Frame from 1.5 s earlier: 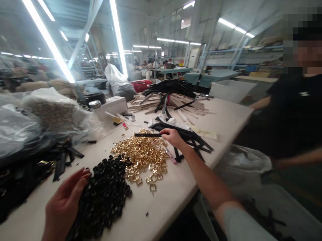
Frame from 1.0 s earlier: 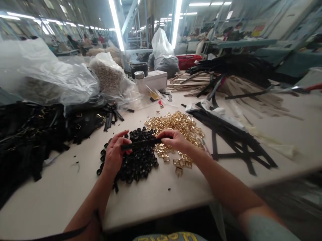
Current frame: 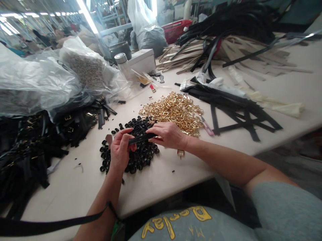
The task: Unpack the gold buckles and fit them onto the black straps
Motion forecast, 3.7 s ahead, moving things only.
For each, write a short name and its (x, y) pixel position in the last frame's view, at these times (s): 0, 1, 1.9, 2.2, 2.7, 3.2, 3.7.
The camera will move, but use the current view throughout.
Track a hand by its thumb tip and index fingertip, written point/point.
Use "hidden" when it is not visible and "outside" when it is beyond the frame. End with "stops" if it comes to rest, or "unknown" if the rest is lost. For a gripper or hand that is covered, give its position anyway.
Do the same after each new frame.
black strap: (142, 139) (148, 138) (147, 139) (149, 133) (152, 127) (156, 122) (158, 116)
left hand: (128, 135)/(131, 129) (132, 136)/(128, 139) (143, 137)/(145, 143) (110, 130)/(111, 131) (115, 134)/(117, 133) (134, 131)/(133, 128) (167, 144)/(166, 144)
right hand: (148, 139)/(147, 133) (154, 122)/(148, 118) (148, 140)/(147, 139) (151, 134)/(153, 134) (153, 128)/(154, 130) (156, 122)/(157, 123) (159, 115)/(160, 117)

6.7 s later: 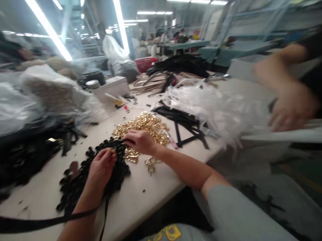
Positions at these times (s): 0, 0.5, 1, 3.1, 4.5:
black strap: (122, 141) (118, 147) (115, 151) hidden (119, 152)
right hand: (120, 144)/(121, 142) (120, 146)/(120, 145) (118, 152)/(119, 152) unknown

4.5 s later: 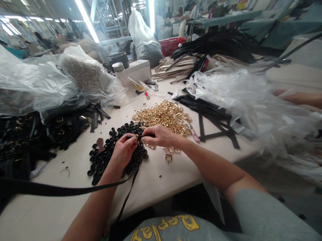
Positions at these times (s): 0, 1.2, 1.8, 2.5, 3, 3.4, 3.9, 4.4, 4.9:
black strap: (143, 137) (136, 135) (135, 135) (140, 135) (143, 139) (143, 138) (146, 143) (138, 133) (137, 129)
gold buckle: (137, 139) (138, 135) (137, 136) (141, 135) (143, 139) (142, 137) (146, 143) (138, 136) (139, 135)
left hand: (137, 137)/(134, 137) (137, 136)/(134, 135) (138, 136)/(134, 135) (137, 138)/(137, 135) (142, 141)/(143, 135) (143, 141)/(141, 139) (145, 144)/(146, 144) (137, 138)/(137, 136) (142, 138)/(142, 139)
right hand: (143, 139)/(145, 141) (143, 138)/(143, 141) (140, 139)/(143, 140) (143, 137)/(148, 138) (143, 143)/(148, 142) (142, 135)/(152, 138) (143, 134)/(148, 133) (137, 142)/(135, 134) (137, 137)/(133, 137)

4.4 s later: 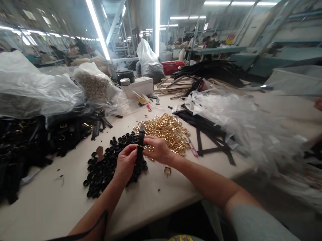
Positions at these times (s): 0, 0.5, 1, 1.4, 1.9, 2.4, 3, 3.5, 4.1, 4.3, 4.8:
black strap: (140, 144) (140, 140) (145, 124) (144, 125) (146, 125) (140, 133) (136, 133) (137, 136) (138, 133) (133, 132) (128, 139)
gold buckle: (140, 147) (141, 146) (148, 138) (150, 138) hidden hidden (143, 142) stops
black keeper loop: hidden hidden hidden hidden (135, 129) (135, 142) (140, 142) (141, 144) (143, 144) (139, 143) (140, 143)
left hand: (140, 148)/(139, 146) (144, 149)/(144, 149) (120, 136)/(119, 135) (131, 134)/(133, 134) (136, 130)/(135, 131) (135, 141)/(133, 142) (138, 143)/(135, 141) (142, 148)/(139, 143) (145, 148)/(145, 144) (135, 141)/(135, 141) (141, 144)/(139, 141)
right hand: (139, 152)/(137, 145) (140, 148)/(136, 147) (147, 136)/(146, 140) (147, 136)/(149, 141) (148, 135)/(150, 139) (142, 143)/(148, 147) (141, 145)/(143, 148) (142, 147)/(145, 151) (141, 148)/(144, 150) (142, 144)/(143, 149) (142, 147)/(144, 151)

